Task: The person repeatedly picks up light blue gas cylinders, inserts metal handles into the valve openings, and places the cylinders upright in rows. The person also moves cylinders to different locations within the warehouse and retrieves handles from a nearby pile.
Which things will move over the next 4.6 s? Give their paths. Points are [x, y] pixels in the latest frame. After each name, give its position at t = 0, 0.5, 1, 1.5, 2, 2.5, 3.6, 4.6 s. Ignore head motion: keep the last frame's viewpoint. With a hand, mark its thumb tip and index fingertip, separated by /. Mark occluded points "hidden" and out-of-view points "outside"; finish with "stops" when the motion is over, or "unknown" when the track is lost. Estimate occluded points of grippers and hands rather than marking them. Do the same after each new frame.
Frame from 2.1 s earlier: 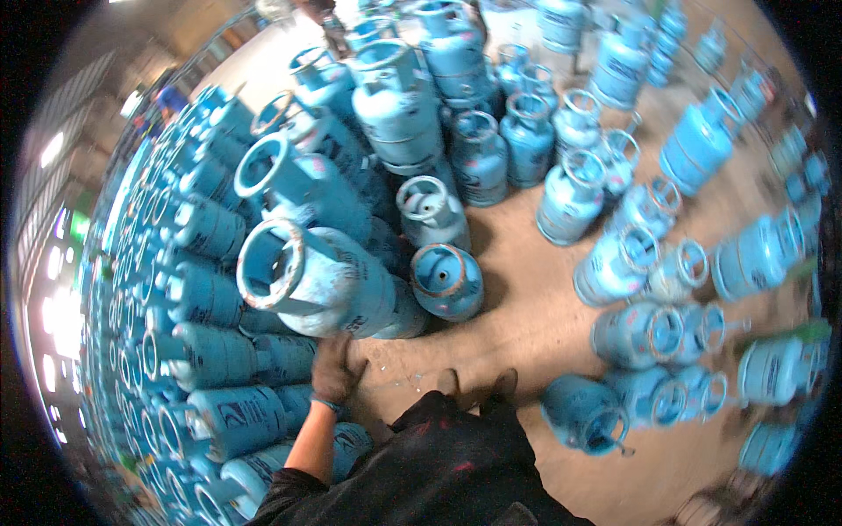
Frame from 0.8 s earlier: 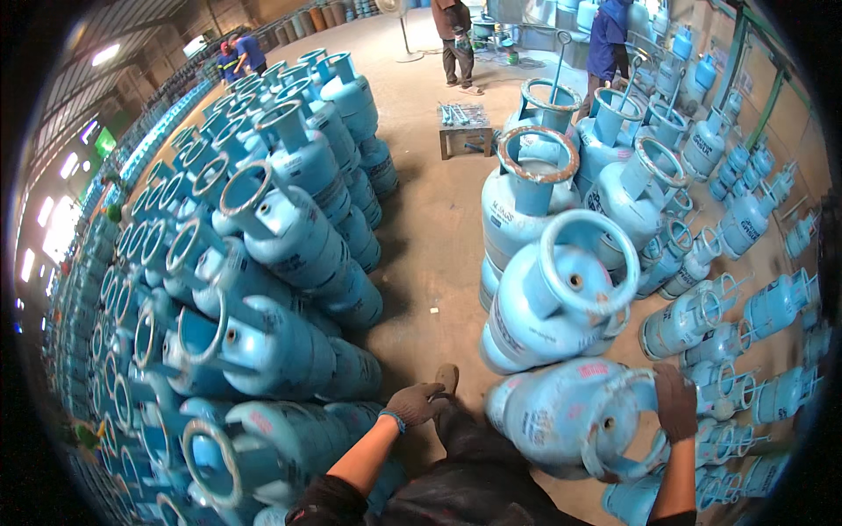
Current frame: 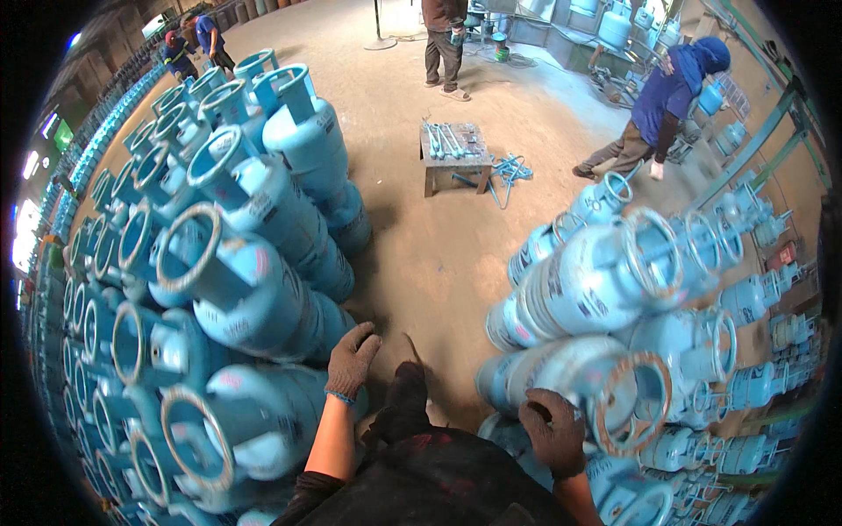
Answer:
blue metal rod handle with ring end: hidden hidden hidden hidden hidden [427, 131] [365, 352] outside
blue metal rod handle with ring end: hidden hidden hidden hidden hidden [430, 129] [343, 327] outside
left hand: [373, 338]/[369, 327] [307, 84]/[294, 71] [280, 85]/[272, 101] [287, 77]/[289, 93] [283, 83]/[280, 97] [303, 94]/[287, 89] [358, 357]/[344, 368] outside
right hand: [528, 413]/[535, 398] [494, 171]/[500, 171] [429, 125]/[437, 123] [428, 153]/[427, 146] [434, 151]/[432, 147] [422, 133]/[420, 131] [347, 325]/[326, 357] outside

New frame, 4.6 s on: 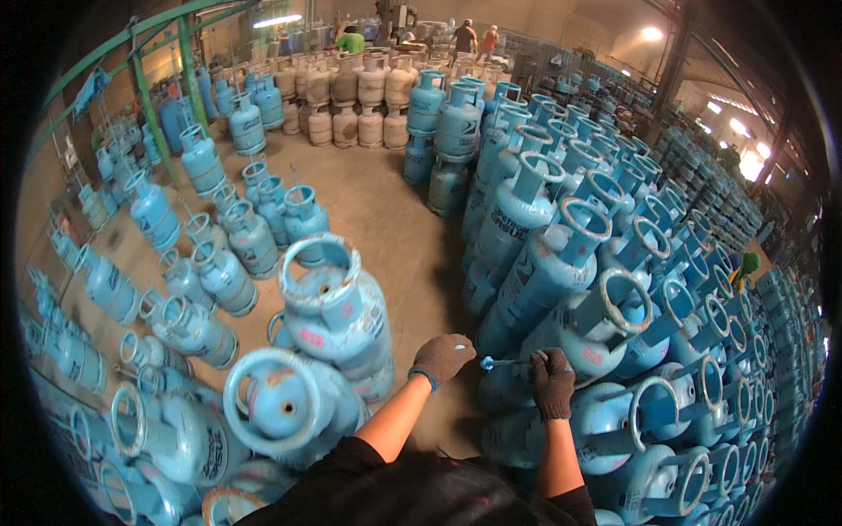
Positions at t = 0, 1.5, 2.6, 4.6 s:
blue metal rod handle with ring end: [462, 348] [351, 224] [285, 304] [286, 328]
blue metal rod handle with ring end: [510, 362] [460, 196] [268, 199] [248, 383]
left hand: [474, 354]/[470, 351] [353, 225]/[350, 228] [283, 304]/[290, 314] [279, 319]/[288, 318]
right hand: [534, 357]/[538, 357] [463, 188]/[466, 190] [268, 178]/[272, 180] [245, 371]/[245, 373]

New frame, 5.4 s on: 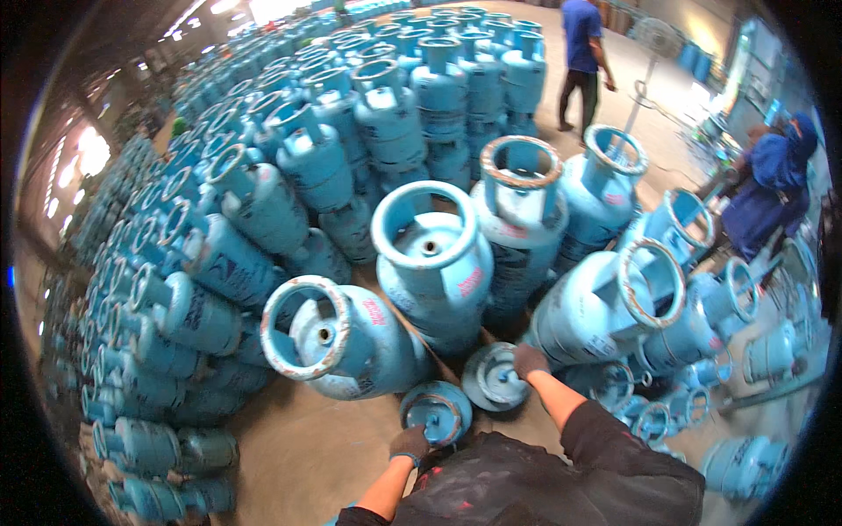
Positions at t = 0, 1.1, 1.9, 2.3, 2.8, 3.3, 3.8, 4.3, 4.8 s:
blue gas cylinder with rusty collar: [435, 413] [435, 413] [435, 413] [435, 413] [435, 413] [435, 413] [435, 413] [435, 413] [431, 436]
blue metal rod handle with ring end: [429, 425] [427, 421] [430, 417] [429, 418] hidden hidden hidden hidden [435, 446]
left hand: [427, 436]/[423, 431] [425, 437]/[425, 435] [437, 417]/[427, 418] [445, 421]/[436, 410] [441, 423]/[429, 409] [445, 422]/[438, 408] [434, 423]/[438, 416] [338, 425]/[346, 399] [317, 368]/[314, 346]
right hand: [511, 358]/[515, 356] [500, 378]/[507, 370] [526, 365]/[531, 359] [525, 367]/[525, 357] [523, 366]/[525, 360] [527, 375]/[530, 370] [491, 378]/[494, 355] [422, 438]/[425, 427] [425, 457]/[431, 457]

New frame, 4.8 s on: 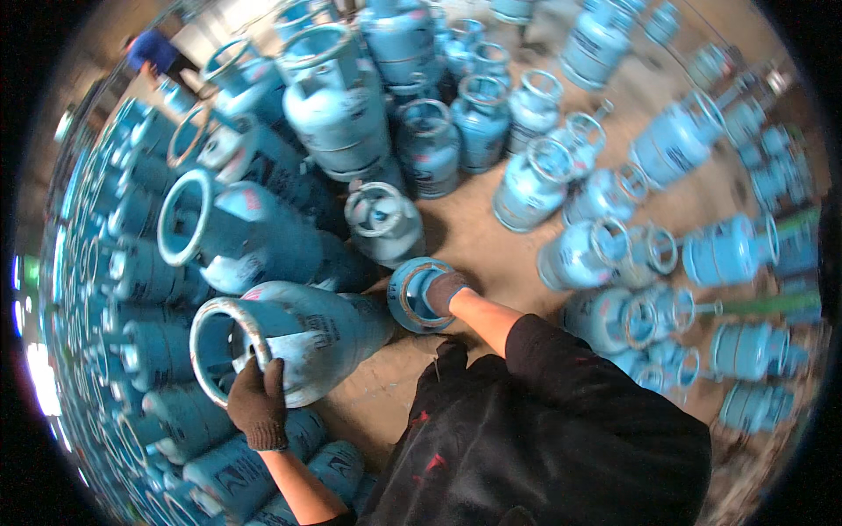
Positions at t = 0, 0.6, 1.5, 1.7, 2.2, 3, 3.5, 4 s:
blue gas cylinder with rusty collar: [422, 293] [501, 344] [555, 333] stops
pale grey-blue gas cylinder: [385, 225] [385, 225] [385, 225] [385, 225] [385, 225] [381, 226] [404, 242] [436, 300]
blue metal rod handle with ring end: [432, 289] [514, 400] [593, 340] stops
blue metal rod handle with ring end: [367, 201] [367, 201] [367, 201] [367, 201] [367, 201] [363, 200] [412, 248] [449, 350]
left hand: [275, 362]/[259, 364] [263, 342]/[248, 349] [267, 354]/[249, 359] [271, 361]/[250, 362] [287, 372]/[260, 364] [296, 374]/[262, 372] [287, 370]/[256, 358] [278, 365]/[253, 350]
right hand: [442, 300]/[445, 295] [510, 434]/[510, 429] [608, 347]/[611, 346] [603, 345]/[612, 345] [593, 328]/[602, 323] [364, 203]/[369, 205] [417, 267]/[425, 265] [457, 398]/[462, 396]

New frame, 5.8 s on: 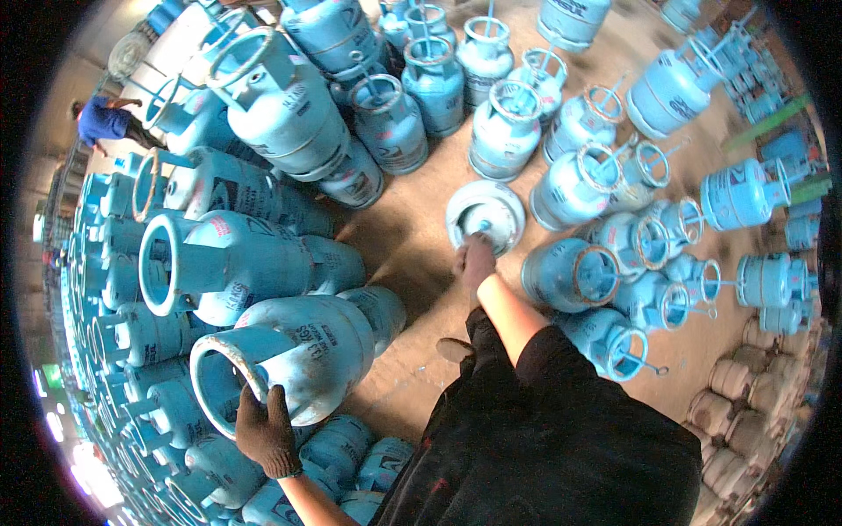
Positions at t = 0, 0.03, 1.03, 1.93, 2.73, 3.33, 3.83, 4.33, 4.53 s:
pale grey-blue gas cylinder: [485, 218] [488, 215] [506, 203] [506, 203] [506, 203] [506, 203] [506, 203] hidden hidden
light blue gas cylinder marked 14.7 KGS: [283, 112] [283, 112] [273, 110] [366, 188] [430, 255] [366, 208] stops
blue metal rod handle with ring end: [480, 231] [480, 229] hidden [537, 175] [537, 175] [537, 175] [537, 175] hidden hidden
left hand: [276, 392]/[251, 381] [277, 393]/[253, 383] [305, 394]/[274, 393] [286, 392]/[257, 388] [271, 409]/[254, 413] [288, 392]/[264, 393] [329, 422]/[287, 380] [279, 468]/[277, 456] [217, 427]/[225, 413]
right hand: [467, 236]/[468, 243] [474, 224]/[475, 230] [242, 85]/[242, 65] [421, 201]/[416, 208] [489, 260]/[473, 260] [414, 270]/[415, 250] [517, 316]/[520, 306] [277, 326]/[259, 287] [286, 335]/[274, 300]

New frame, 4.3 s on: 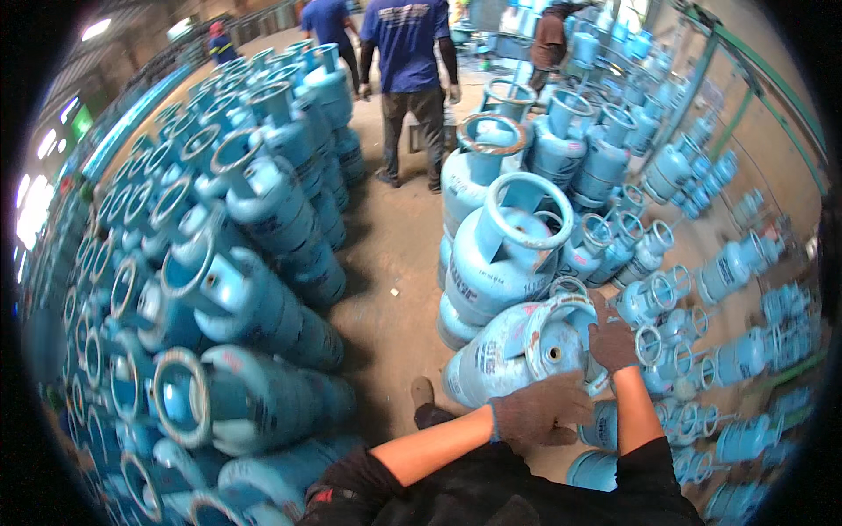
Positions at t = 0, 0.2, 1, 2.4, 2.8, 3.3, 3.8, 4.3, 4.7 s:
long blue metal handle with ring end: hidden hidden [419, 113] [419, 113] [420, 116] [415, 100] [367, 71] [334, 117] [327, 163]
left hand: [566, 429]/[585, 413] [497, 370]/[510, 363] [341, 225]/[341, 230] [321, 51]/[312, 54] [319, 50]/[313, 53] [325, 61]/[317, 61] [377, 72]/[361, 72] [344, 111]/[324, 124] [328, 160]/[330, 171]
right hand: [593, 326]/[598, 296] [596, 335]/[602, 310] [445, 163]/[450, 155] [423, 117]/[428, 121] [418, 118]/[423, 121] [417, 108]/[419, 110] [369, 93]/[363, 92] [343, 136]/[330, 145] [333, 190]/[330, 198]

